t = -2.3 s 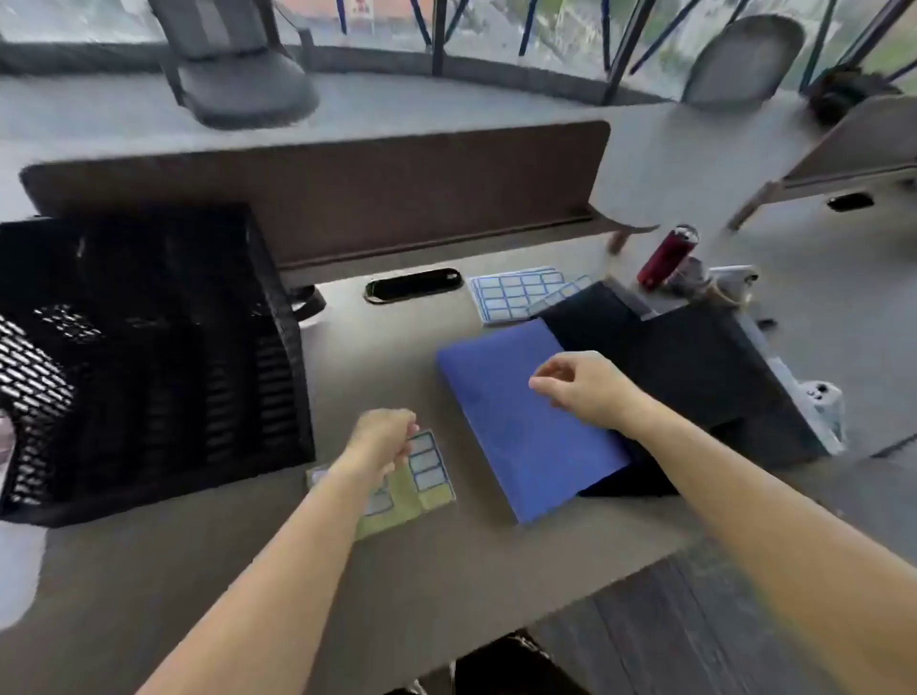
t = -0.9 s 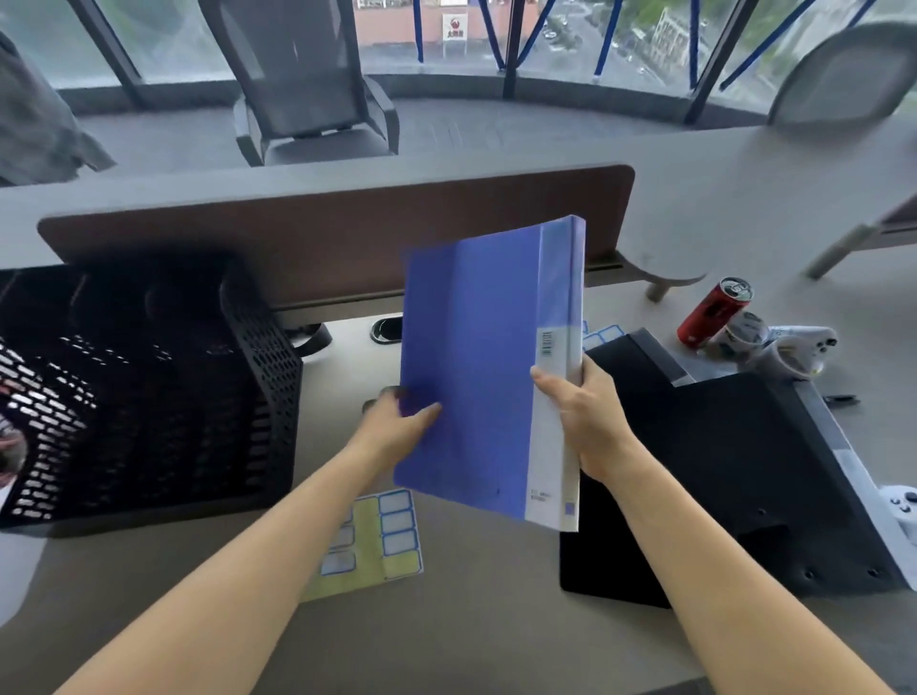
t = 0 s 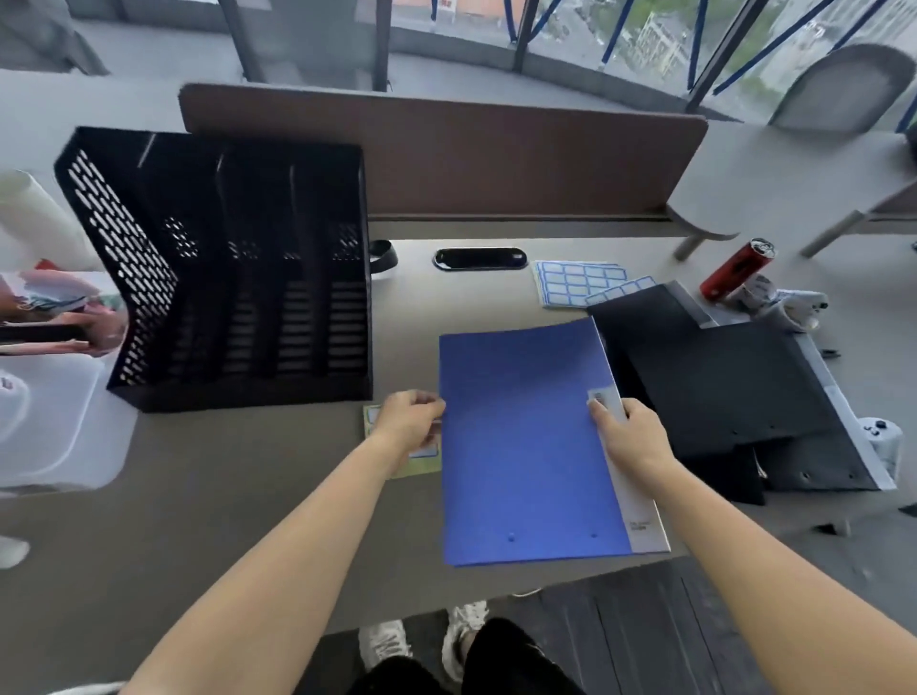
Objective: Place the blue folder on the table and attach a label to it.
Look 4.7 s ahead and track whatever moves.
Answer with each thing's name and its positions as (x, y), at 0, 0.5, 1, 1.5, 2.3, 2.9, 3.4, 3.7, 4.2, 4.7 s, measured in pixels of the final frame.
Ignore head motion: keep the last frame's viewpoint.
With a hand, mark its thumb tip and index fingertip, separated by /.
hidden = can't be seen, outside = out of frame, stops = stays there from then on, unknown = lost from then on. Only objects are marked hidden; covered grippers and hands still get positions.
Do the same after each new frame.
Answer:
blue folder: (542, 441) (525, 459) stops
yellow label sheet: (408, 456) (403, 442) (403, 446) (395, 436) (380, 418) (332, 419) (308, 448) stops
white label with blue border: hidden (418, 451) (424, 459) (417, 468) (413, 449) (489, 446) (469, 402) (468, 400) (463, 380) (461, 381)
white label with blue border: hidden (410, 413) (410, 423) (395, 438) (368, 417) (318, 436) (312, 444) stops
left hand: (444, 407)/(445, 405) (411, 447)/(369, 397) (406, 445)/(390, 428) (396, 460)/(388, 443) (357, 421)/(355, 420) (303, 451)/(285, 447) (463, 399)/(465, 403) (446, 401)/(439, 388) (466, 383)/(452, 363) (446, 383)/(440, 366)
right hand: (592, 399)/(605, 425) (552, 440)/(571, 414) (459, 431)/(461, 405) (451, 442)/(450, 422) (411, 442)/(415, 451) (487, 451)/(489, 448) (468, 397)/(477, 399) (466, 395)/(477, 400) (461, 377)/(474, 379) (465, 373)/(470, 380)

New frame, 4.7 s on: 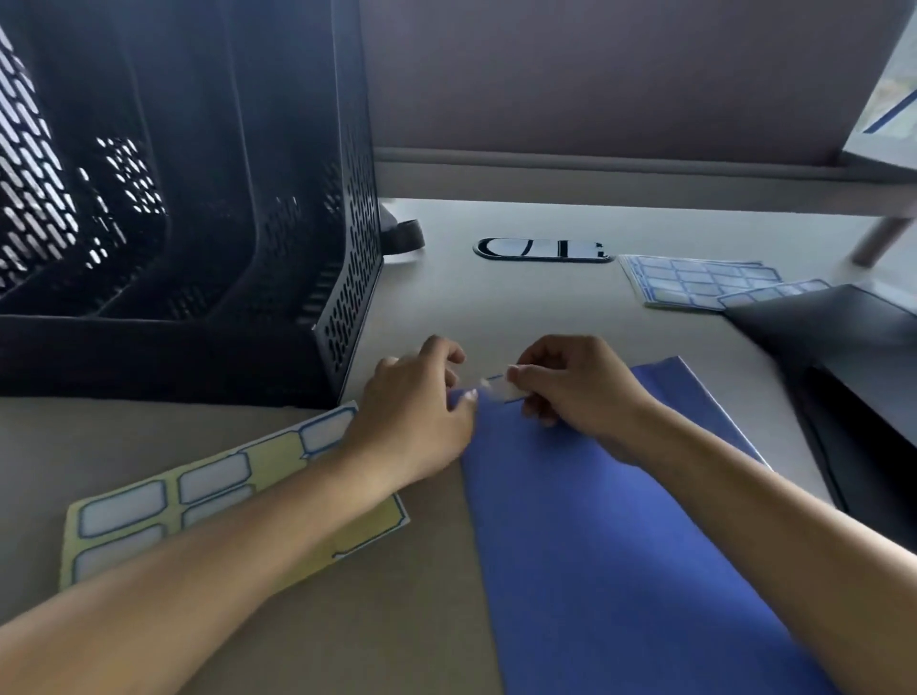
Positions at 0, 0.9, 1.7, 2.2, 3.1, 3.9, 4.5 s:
blue folder: (630, 537) (625, 530) (628, 518) (629, 523) (626, 527) stops
white label with blue border: (502, 387) (521, 357) (492, 374) stops
left hand: (473, 386)/(464, 356) (481, 404)/(486, 359) (498, 392)/(489, 357) (486, 398)/(487, 357) (477, 391)/(486, 356) (488, 375)/(488, 360) (484, 373)/(502, 372)
right hand: (510, 373)/(518, 385) (497, 369)/(524, 361) (503, 364)/(508, 371) stops

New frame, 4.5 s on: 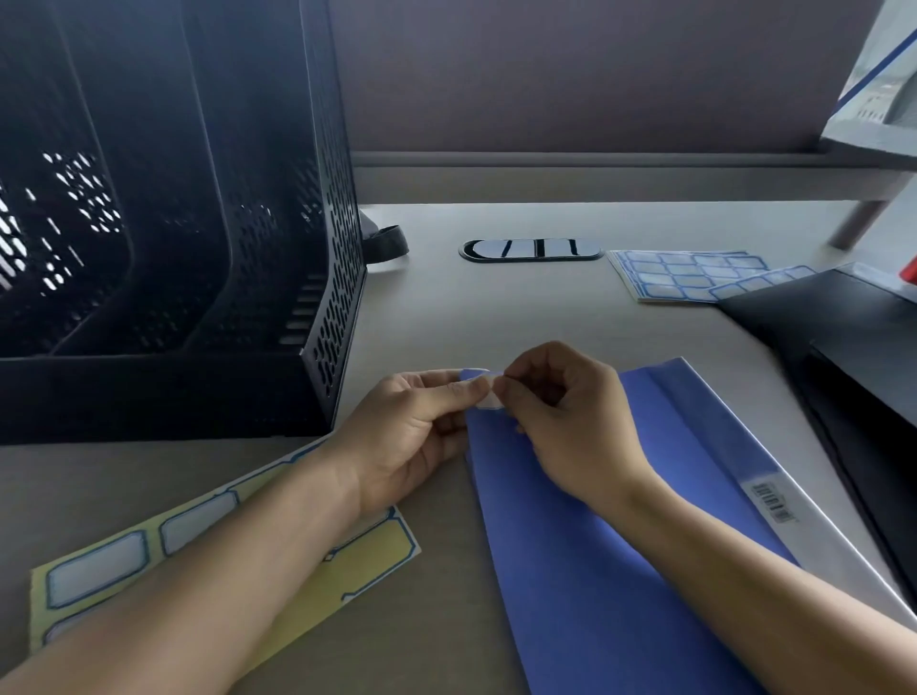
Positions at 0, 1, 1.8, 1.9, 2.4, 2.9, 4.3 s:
blue folder: (642, 542) (630, 538) (633, 544) (633, 546) (635, 552) (638, 555) (627, 474)
white label with blue border: (490, 393) (484, 390) (489, 393) (489, 398) (496, 405) (495, 402) (431, 258)
left hand: (488, 388)/(504, 384) (503, 384)/(504, 389) (488, 360)/(503, 401) (485, 361)/(506, 401) (486, 366)/(474, 417) (483, 389)/(510, 388) (468, 319)/(409, 270)
right hand: (500, 380)/(507, 386) (494, 368)/(499, 372) (499, 383)/(503, 377) (491, 394)/(495, 380) (494, 387)/(510, 394) (493, 403)/(513, 395) (724, 316)/(709, 327)

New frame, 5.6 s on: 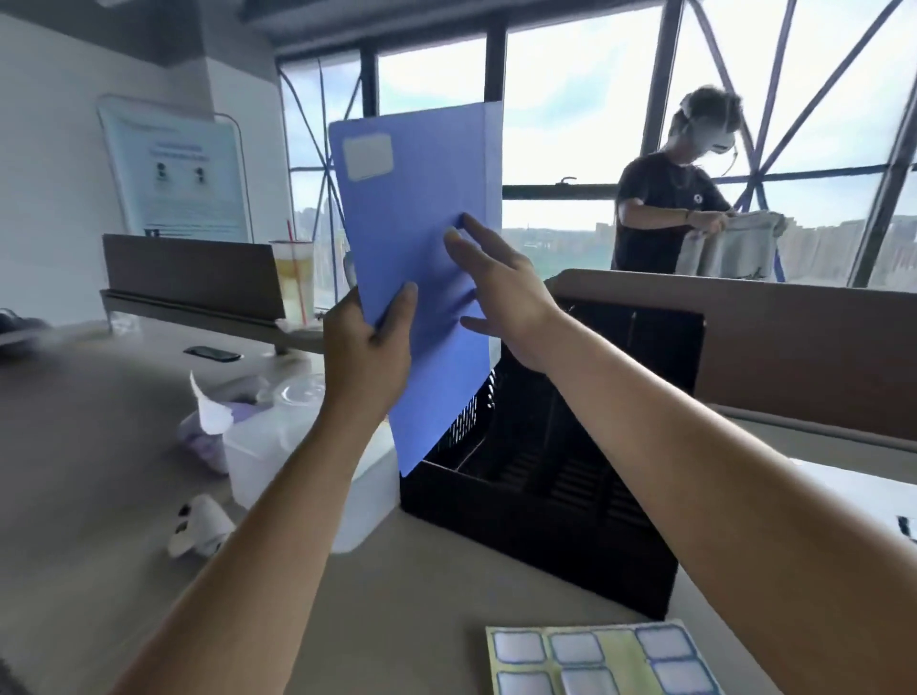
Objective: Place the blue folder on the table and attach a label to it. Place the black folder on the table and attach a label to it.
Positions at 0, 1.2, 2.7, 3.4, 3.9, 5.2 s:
blue folder: (423, 272) (461, 366) hidden hidden hidden (507, 380)
white label with blue border: (368, 156) (444, 295) hidden hidden hidden hidden
left hand: (407, 284)/(410, 277) (425, 400)/(423, 401) outside outside outside outside
right hand: (447, 235)/(462, 217) (479, 369)/(473, 343) outside unknown

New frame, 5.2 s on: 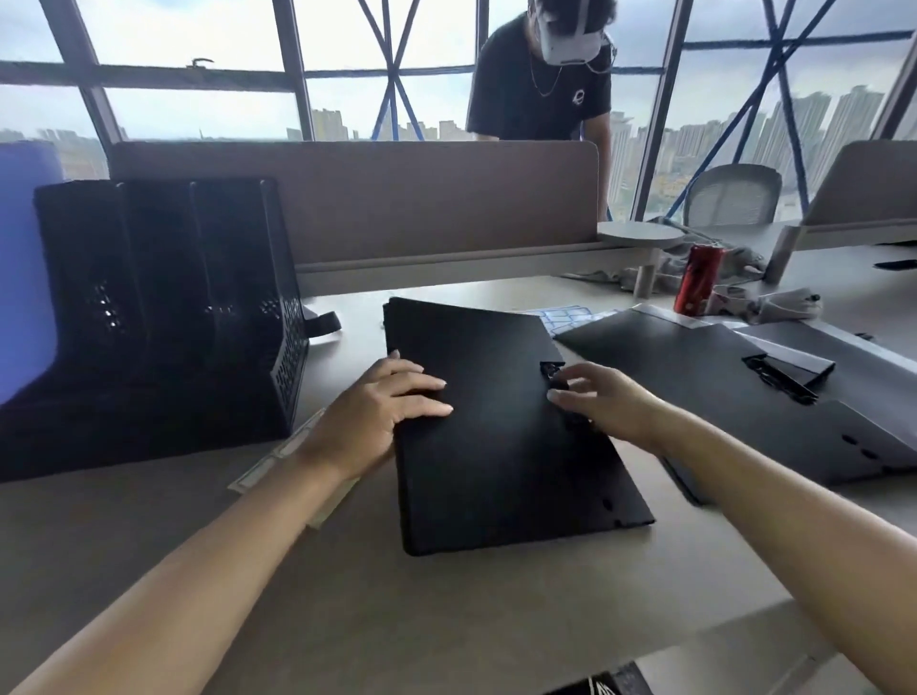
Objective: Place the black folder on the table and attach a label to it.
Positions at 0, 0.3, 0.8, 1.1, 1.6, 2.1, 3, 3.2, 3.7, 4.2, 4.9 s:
yellow label sheet: (287, 466) (287, 466) (287, 466) (341, 456) (346, 447) (330, 419) (420, 324) (411, 329) (411, 325) (398, 322) (411, 342)
black folder with clip: (502, 430) (514, 466) (543, 519) (535, 500) stops
white label with blue border: hidden hidden hidden hidden hidden hidden (408, 335) (406, 331) (415, 334) (431, 323) (439, 332)
left hand: (410, 399)/(446, 404) (386, 457)/(438, 436) (392, 446)/(369, 413) (389, 459)/(345, 395) (398, 463)/(336, 427) (355, 381)/(341, 368) (412, 328)/(403, 337) (398, 328)/(403, 337) (410, 317)/(417, 332) (407, 309)/(407, 327) (380, 322)/(386, 321)
right hand: (549, 395)/(552, 386) (551, 421)/(562, 397) (483, 425)/(491, 389) (426, 420)/(438, 385) (443, 411)/(451, 383) (430, 415)/(438, 391) (456, 316)/(462, 307) (455, 306)/(454, 290) (408, 328)/(409, 328) (421, 310)/(420, 318) (434, 320)/(433, 328)

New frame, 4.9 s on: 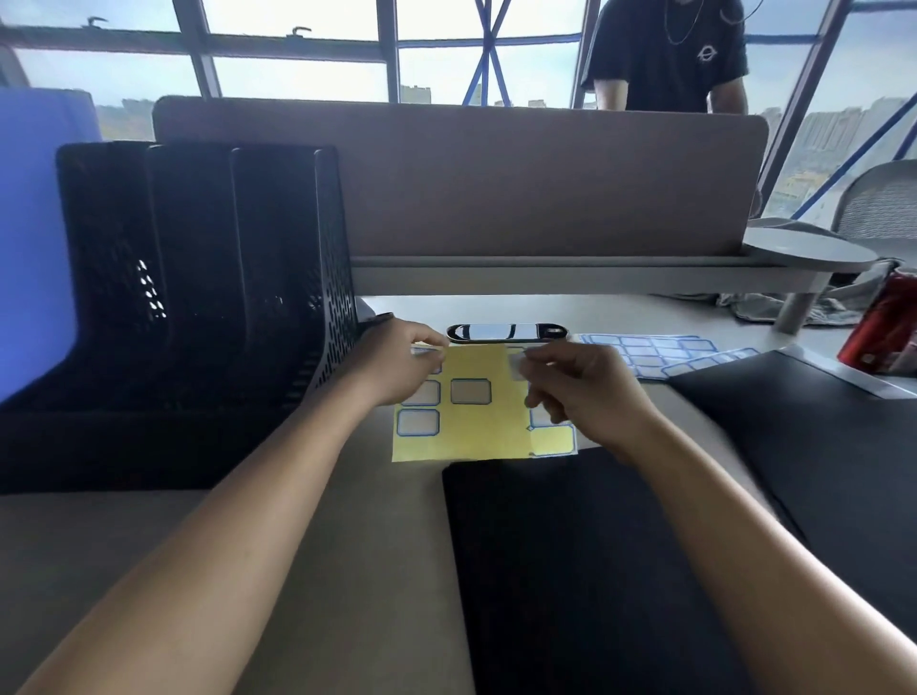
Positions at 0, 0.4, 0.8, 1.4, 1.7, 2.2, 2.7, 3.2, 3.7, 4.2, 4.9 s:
yellow label sheet: (484, 401) (487, 402) (466, 403) (445, 407) (445, 396) (435, 403) (452, 452) stops
white label with blue border: (517, 363) (499, 363) (487, 374) (471, 377) (462, 384) (460, 384) (488, 389) (492, 414) (556, 457) (501, 480) (475, 480)
left hand: (443, 347)/(451, 344) (464, 348)/(468, 352) (497, 349)/(488, 366) (476, 346)/(467, 359) (463, 329)/(458, 346) (435, 334)/(446, 338) (487, 348)/(479, 370) (471, 435)/(454, 402) (491, 519)/(476, 461) (477, 514)/(469, 456) (464, 480)/(469, 477)
right hand: (517, 359)/(515, 371) (500, 366)/(488, 372) (491, 377)/(477, 388) (478, 378)/(473, 399) (473, 384)/(473, 402) (483, 390)/(467, 387) (507, 392)/(481, 390) (504, 412)/(498, 416) (555, 458)/(559, 457) (490, 497)/(498, 477) (491, 478)/(489, 474)

